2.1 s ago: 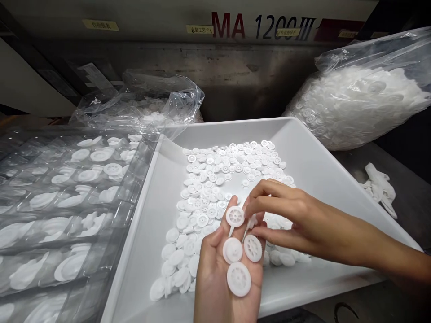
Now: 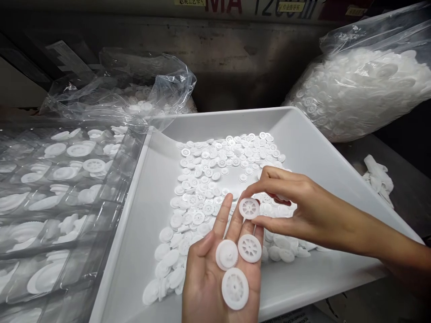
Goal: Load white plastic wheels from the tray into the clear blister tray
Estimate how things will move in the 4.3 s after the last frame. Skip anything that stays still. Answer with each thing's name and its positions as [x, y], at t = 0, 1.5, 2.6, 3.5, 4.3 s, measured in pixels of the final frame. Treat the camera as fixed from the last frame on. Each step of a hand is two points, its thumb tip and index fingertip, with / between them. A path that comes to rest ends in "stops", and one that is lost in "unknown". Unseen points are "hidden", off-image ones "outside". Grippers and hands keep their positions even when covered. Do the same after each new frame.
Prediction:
white plastic wheel: [249, 208] [232, 210] [246, 211] [244, 212] [239, 210]
white plastic wheel: [250, 249] [254, 209] [269, 210] hidden [263, 211]
white plastic wheel: [227, 255] [229, 255] hidden [237, 231] [232, 234]
white plastic wheel: [235, 288] [236, 290] [249, 292] [249, 301] [245, 297]
left hand: [217, 229]/[227, 198] [213, 220]/[229, 200] [221, 216]/[243, 200] [217, 221]/[246, 194] [218, 219]/[243, 193]
right hand: [255, 221]/[246, 204] [260, 233]/[252, 205] [254, 282]/[239, 265] [261, 252]/[240, 251] [255, 250]/[238, 244]

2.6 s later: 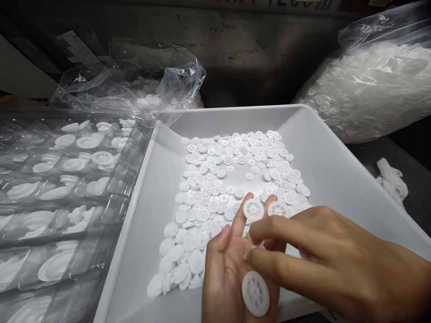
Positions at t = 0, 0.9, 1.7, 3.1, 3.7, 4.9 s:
white plastic wheel: [253, 210] [252, 211] [247, 209] [234, 208] [224, 207] hidden
white plastic wheel: [277, 211] hidden [273, 212] [255, 207] [245, 203] hidden
white plastic wheel: hidden [245, 231] [241, 234] [231, 231] [222, 230] hidden
white plastic wheel: [256, 293] [257, 303] [253, 299] [256, 238] [253, 236] hidden
left hand: [228, 214]/[250, 199] [224, 219]/[254, 193] [226, 218]/[251, 191] [218, 219]/[231, 191] [216, 221]/[227, 192] unknown
right hand: [266, 286]/[248, 266] [272, 255]/[249, 252] [265, 252]/[247, 245] [288, 258]/[296, 275] [278, 253]/[275, 253] [401, 107]/[362, 111]

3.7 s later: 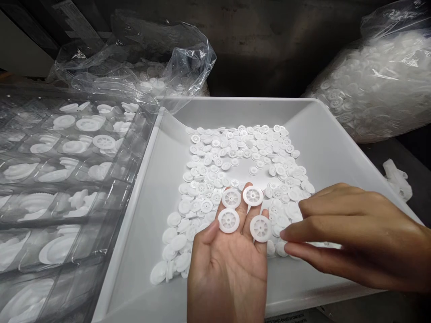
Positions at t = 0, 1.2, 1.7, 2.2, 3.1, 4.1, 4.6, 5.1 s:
white plastic wheel: [231, 198] hidden hidden [238, 198] [244, 199] [300, 231] [316, 239] [322, 238]
white plastic wheel: [253, 196] hidden hidden [262, 199] [270, 204] [282, 210] [287, 215] [295, 215]
white plastic wheel: [228, 221] hidden hidden [234, 223] [238, 227] [309, 265] [329, 280] [336, 279]
white plastic wheel: [261, 229] hidden hidden [266, 233] [269, 241] [278, 245] [282, 248] [289, 247]
right hand: [289, 247]/[284, 246] outside/[388, 103] unknown

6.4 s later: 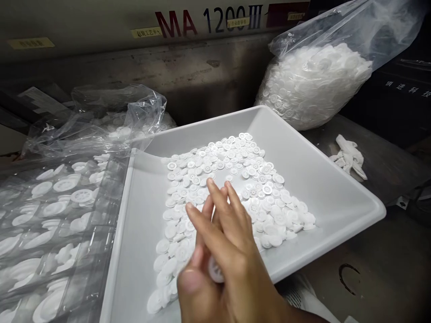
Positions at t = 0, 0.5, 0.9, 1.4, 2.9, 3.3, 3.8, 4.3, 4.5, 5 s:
white plastic wheel: [233, 242] [212, 255] [215, 251] [218, 257] [229, 261] [226, 267] [226, 267] [222, 261] [221, 262] [218, 257]
white plastic wheel: [229, 217] [222, 221] [221, 219] [230, 230] [228, 234] [228, 238] [228, 239] [223, 236] [223, 237] [218, 234]
white plastic wheel: [216, 268] [220, 281] [224, 274] [225, 284] [230, 289] [228, 295] [228, 295] [226, 291] [225, 292] [224, 285]
white plastic wheel: [233, 240] [228, 241] [234, 246] [237, 254] [245, 251] [247, 258] [247, 258] [243, 254] [243, 254] [238, 248]
left hand: [194, 245]/[214, 229] [209, 235]/[205, 199] [210, 230]/[209, 200] [212, 235]/[214, 196] [222, 240]/[232, 200] [220, 242]/[231, 200] [220, 238]/[228, 200] [210, 228]/[226, 195] [203, 227]/[224, 195] [196, 224]/[217, 197]
right hand: [202, 243]/[198, 189] [236, 251]/[221, 231] [241, 253]/[217, 242] [231, 230]/[224, 226] [239, 240]/[234, 234] [237, 265]/[234, 243] [236, 272]/[236, 250] [240, 265]/[237, 243] [237, 264]/[238, 247] [234, 266]/[236, 245]

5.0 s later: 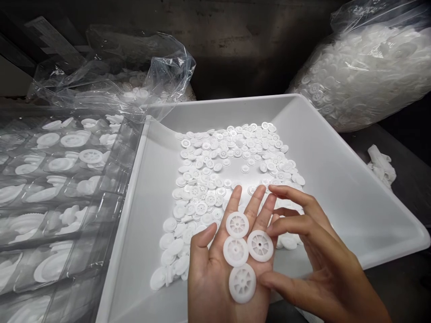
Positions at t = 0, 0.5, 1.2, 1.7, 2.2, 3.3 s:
white plastic wheel: [236, 250] [234, 250] [235, 252] [235, 257] [235, 259] hidden
white plastic wheel: [242, 283] [242, 280] [242, 284] [244, 291] [244, 293] hidden
left hand: [215, 210]/[237, 185] [213, 211]/[234, 182] [214, 214]/[237, 181] [219, 216]/[243, 182] [226, 220]/[244, 184] [349, 258]/[331, 193]
right hand: [259, 266]/[267, 245] [260, 270]/[267, 234] [263, 256]/[264, 240] [252, 292]/[239, 273] [258, 283]/[240, 281] [350, 242]/[293, 182]

